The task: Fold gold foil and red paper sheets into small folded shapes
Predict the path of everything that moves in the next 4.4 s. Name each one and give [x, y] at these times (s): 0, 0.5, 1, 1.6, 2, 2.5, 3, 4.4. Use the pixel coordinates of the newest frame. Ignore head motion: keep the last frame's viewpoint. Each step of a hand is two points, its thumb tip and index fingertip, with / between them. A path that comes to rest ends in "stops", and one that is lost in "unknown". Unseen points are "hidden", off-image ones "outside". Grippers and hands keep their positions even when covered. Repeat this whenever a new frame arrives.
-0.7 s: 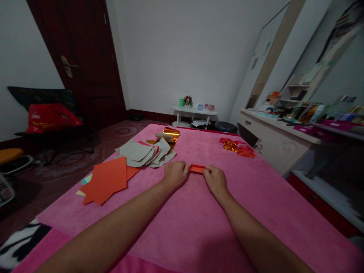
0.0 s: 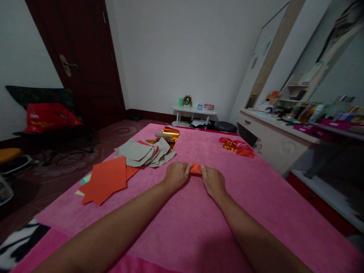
folded red paper: [196, 169] [197, 169] [196, 169] [196, 169] [200, 166] [245, 155] [247, 158] [248, 158]
left hand: [192, 165]/[187, 172] [191, 163]/[188, 172] [192, 163]/[189, 172] [191, 163]/[189, 172] [192, 162]/[190, 169] [193, 164]/[191, 172] [194, 165]/[190, 175] [171, 137]/[173, 141]
right hand: [203, 166]/[201, 175] [204, 164]/[201, 179] [204, 164]/[202, 180] [204, 163]/[202, 178] [210, 165]/[207, 166] [253, 162]/[257, 159] [255, 163]/[255, 161] [186, 190]/[184, 192]

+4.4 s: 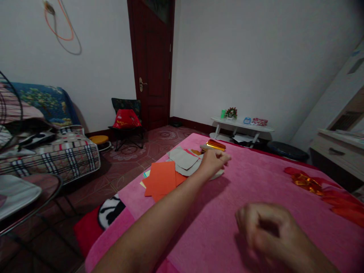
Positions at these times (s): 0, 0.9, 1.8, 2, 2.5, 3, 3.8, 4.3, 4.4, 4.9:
gold foil sheet: hidden [219, 150] [260, 217] [255, 218] [256, 208] [261, 208] [259, 205] [263, 193] [264, 193] [276, 200]
left hand: [227, 156]/[227, 160] [212, 149]/[214, 149] unknown
right hand: [247, 229]/[242, 230] [245, 191]/[253, 177] [279, 232]/[292, 250] [273, 226]/[277, 224] [266, 216]/[262, 210] [272, 208]/[262, 203] [279, 204]/[271, 216] [274, 205]/[277, 221] [279, 205]/[280, 221] [272, 202]/[271, 224]

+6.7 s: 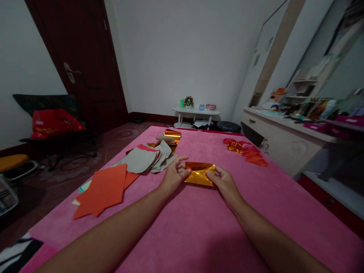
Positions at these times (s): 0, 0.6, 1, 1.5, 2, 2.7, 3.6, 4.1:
gold foil sheet: [200, 174] [198, 173] [198, 174] [199, 166] [198, 171] [199, 168] stops
left hand: [194, 170]/[189, 159] [192, 169]/[188, 158] [191, 169]/[188, 159] [190, 171]/[187, 156] [186, 180]/[196, 174] [191, 173]/[189, 178] [196, 180]/[202, 180] [193, 180]/[190, 180]
right hand: [207, 172]/[205, 168] [211, 170]/[214, 166] [208, 171]/[212, 170] [213, 169]/[216, 170] [213, 183]/[207, 180] [210, 174]/[211, 183] [207, 179]/[199, 176] [207, 179]/[203, 178]

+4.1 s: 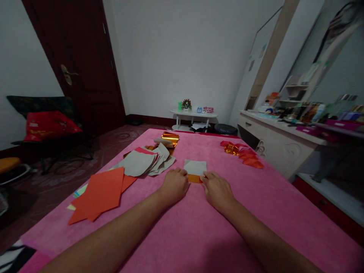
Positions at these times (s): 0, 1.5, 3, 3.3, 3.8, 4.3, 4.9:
gold foil sheet: [195, 171] [196, 173] [197, 173] [202, 168] [196, 175] [198, 183] [191, 170]
left hand: [191, 183]/[187, 183] [188, 180]/[184, 183] [189, 177]/[189, 177] [188, 174]/[186, 163] [183, 170]/[185, 160] [194, 181]/[190, 165] [185, 167]/[180, 158]
right hand: [204, 182]/[201, 181] [207, 180]/[207, 182] [210, 178]/[208, 179] [213, 171]/[212, 176] [210, 176]/[209, 173] [214, 176]/[210, 174] [206, 183]/[200, 177]

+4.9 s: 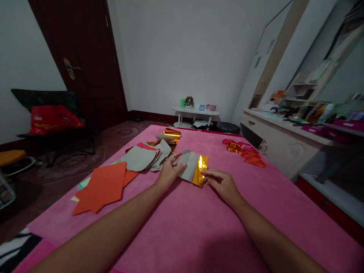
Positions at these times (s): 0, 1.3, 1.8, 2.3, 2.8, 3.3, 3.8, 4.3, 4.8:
gold foil sheet: [193, 167] [198, 165] [201, 165] [196, 168] [200, 175] [197, 171] stops
left hand: [187, 163]/[182, 154] [180, 160]/[181, 154] [192, 168]/[190, 169] [190, 163]/[186, 169] [193, 167]/[188, 162] [195, 172]/[195, 161] [194, 168]/[195, 167] [194, 169]/[196, 166] [193, 168]/[195, 170]
right hand: [208, 180]/[201, 174] [209, 172]/[207, 170] [213, 167]/[211, 174] [213, 166]/[209, 169] [210, 168]/[211, 163] [205, 173]/[205, 164] [208, 171]/[205, 167] stops

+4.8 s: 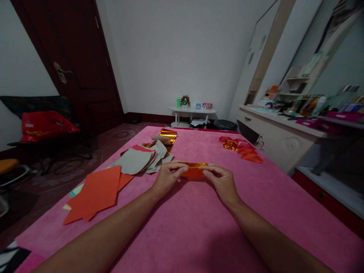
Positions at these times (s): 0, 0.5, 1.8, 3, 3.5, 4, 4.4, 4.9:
right hand: [204, 172]/[202, 168] [205, 171]/[206, 169] [209, 169]/[210, 167] [212, 167]/[212, 167] stops

